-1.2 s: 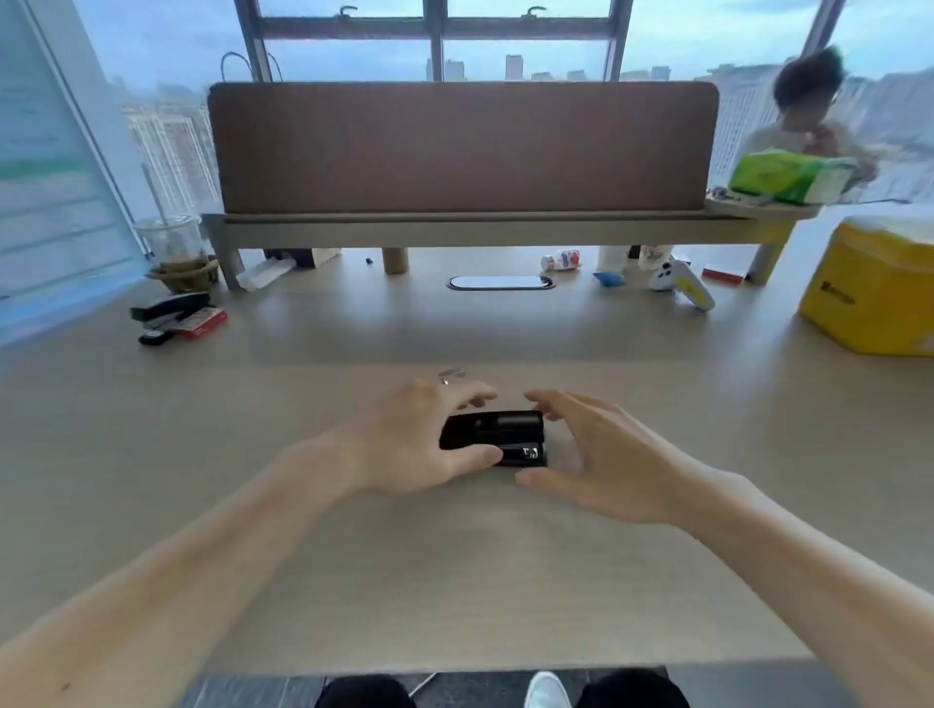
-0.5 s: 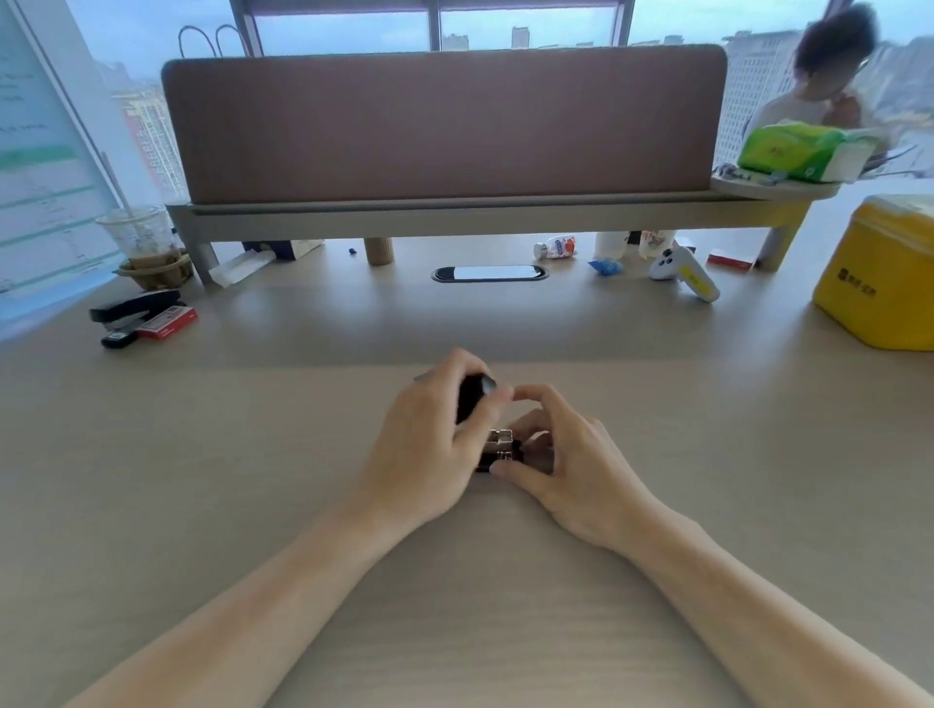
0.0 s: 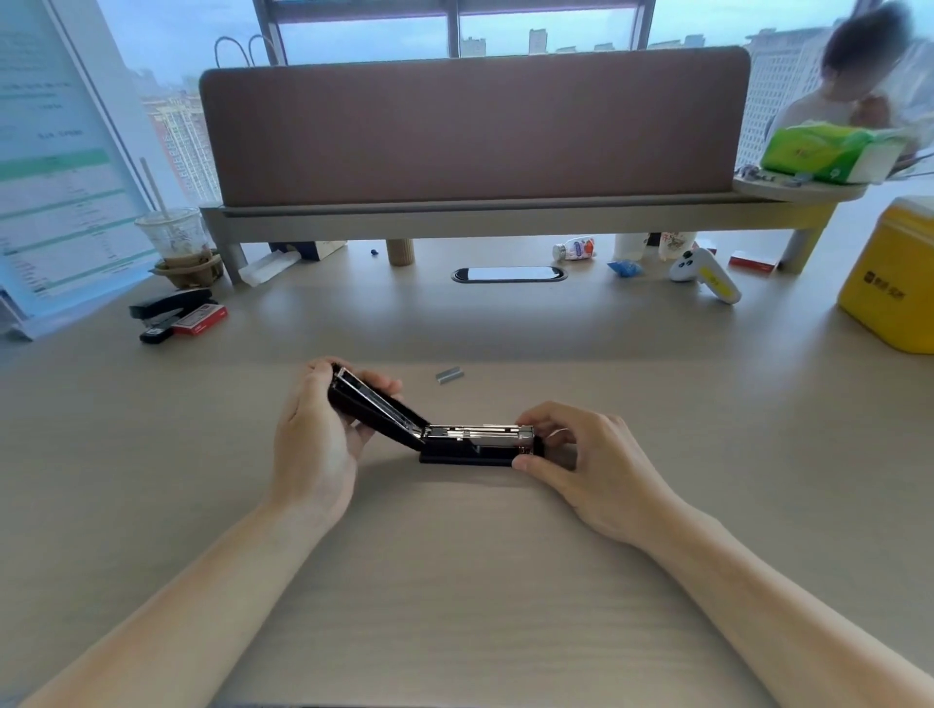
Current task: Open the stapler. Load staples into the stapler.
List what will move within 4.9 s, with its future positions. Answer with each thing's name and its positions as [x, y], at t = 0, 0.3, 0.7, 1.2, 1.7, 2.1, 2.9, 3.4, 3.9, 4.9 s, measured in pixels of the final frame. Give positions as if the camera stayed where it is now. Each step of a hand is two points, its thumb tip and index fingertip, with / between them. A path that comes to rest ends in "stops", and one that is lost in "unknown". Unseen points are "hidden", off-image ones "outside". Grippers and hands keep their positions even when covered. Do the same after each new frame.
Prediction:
silver strip of staples: [450, 375] [450, 375] [450, 375] [450, 375] [456, 365] [483, 380] [496, 378] [492, 373] [492, 382] [491, 426]
left hand: [325, 367]/[349, 373] [321, 392]/[351, 385] [418, 443]/[423, 426] [437, 395]/[430, 391] [440, 363]/[450, 352] [478, 385]/[485, 364] [478, 376]/[483, 376] [475, 380]/[479, 374] [474, 389]/[478, 385] [481, 427]/[497, 421]
right hand: [519, 459]/[519, 433] [520, 459]/[520, 439] [524, 460]/[523, 444] [520, 459]/[518, 441] [515, 445]/[516, 430] [512, 367]/[503, 372] [501, 386]/[502, 385] [493, 385]/[496, 371] [489, 407]/[496, 372] [510, 444]/[514, 433]

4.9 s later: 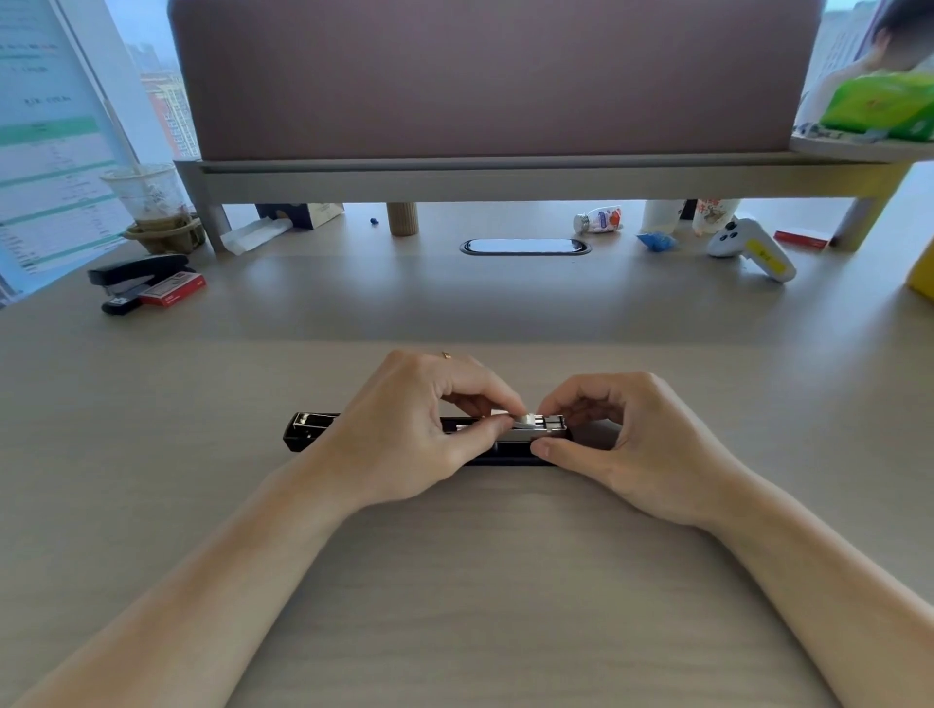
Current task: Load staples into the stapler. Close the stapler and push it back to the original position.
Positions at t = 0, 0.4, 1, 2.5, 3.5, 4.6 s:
black stapler: [485, 442] [486, 440] [483, 437] [510, 418] [506, 424] [456, 303]
left hand: [501, 419]/[521, 413] [500, 430]/[498, 419] [500, 442]/[494, 423] [533, 436]/[533, 404] [526, 403]/[490, 387] [444, 324]/[421, 305]
right hand: [536, 441]/[541, 428] [541, 444]/[546, 430] [538, 442]/[542, 427] [537, 438]/[542, 424] [529, 447]/[541, 385] [512, 392]/[524, 323]

